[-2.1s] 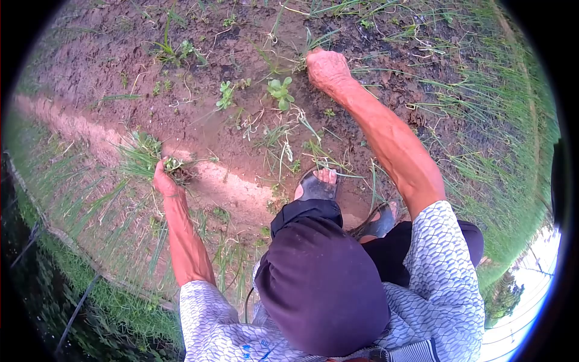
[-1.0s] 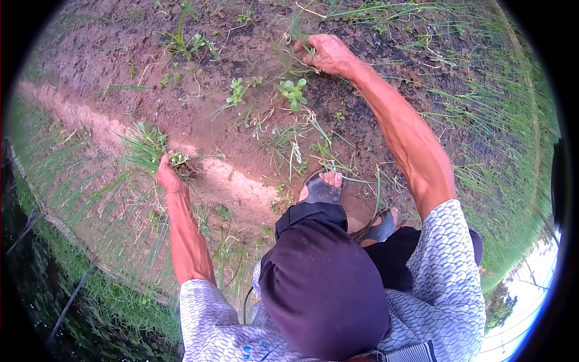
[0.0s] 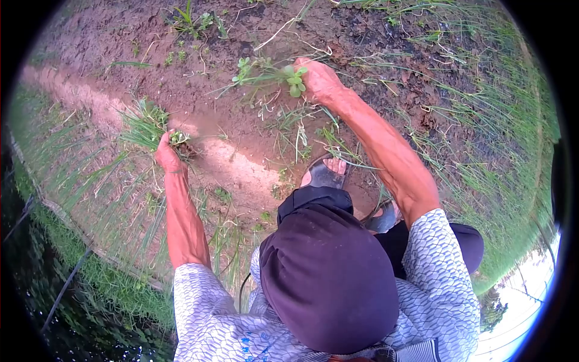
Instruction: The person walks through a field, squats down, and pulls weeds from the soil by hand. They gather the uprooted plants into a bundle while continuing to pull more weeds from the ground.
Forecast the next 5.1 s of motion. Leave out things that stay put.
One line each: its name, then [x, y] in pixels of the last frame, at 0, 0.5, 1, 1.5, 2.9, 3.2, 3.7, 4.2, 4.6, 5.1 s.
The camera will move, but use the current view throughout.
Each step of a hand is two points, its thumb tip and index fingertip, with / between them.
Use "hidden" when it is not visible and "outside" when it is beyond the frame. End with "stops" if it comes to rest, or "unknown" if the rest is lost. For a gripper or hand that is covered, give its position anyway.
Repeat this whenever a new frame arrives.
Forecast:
small bunch of grass and leafy weeds: [282, 75] [380, 36] [352, 42] [346, 65] [324, 118] [326, 119] [316, 119] [307, 125] [288, 160] [283, 139]
right hand: [297, 83]/[294, 76] [359, 57]/[361, 59] [361, 63]/[361, 58] [360, 83]/[362, 79] [335, 130]/[340, 127] [335, 131]/[333, 121] [331, 128]/[332, 123] [314, 144]/[318, 140] [310, 163]/[309, 154] [304, 146]/[302, 139]

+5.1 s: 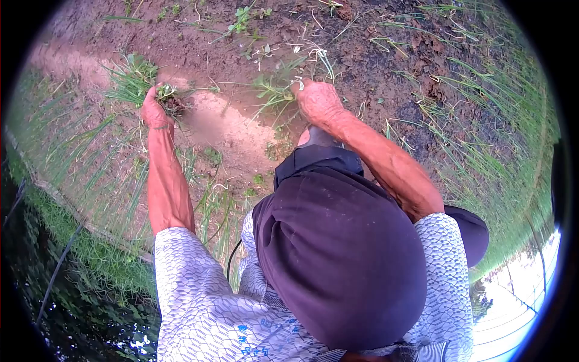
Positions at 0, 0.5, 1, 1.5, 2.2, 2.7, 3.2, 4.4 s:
small bunch of grass and leafy weeds: [280, 91] [260, 83] [305, 98] [298, 82] [247, 51] [240, 33] [220, 62] [226, 35]
right hand: [303, 100]/[302, 93] [279, 94]/[276, 86] [326, 102]/[323, 91] [319, 81]/[309, 72] [272, 49]/[261, 43] [262, 34]/[253, 26] [247, 50]/[244, 48] [246, 34]/[241, 24]

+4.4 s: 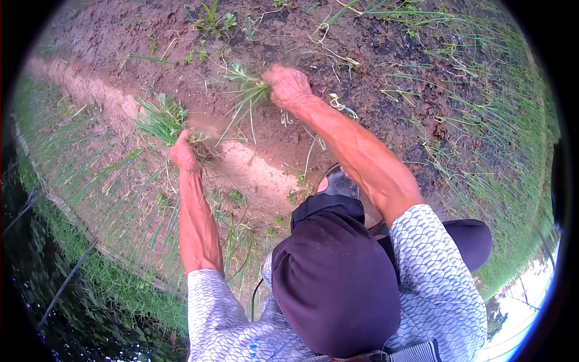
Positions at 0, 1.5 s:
small bunch of grass and leafy weeds: [253, 88] [408, 18]
right hand: [272, 88]/[267, 77] [414, 35]/[415, 29]

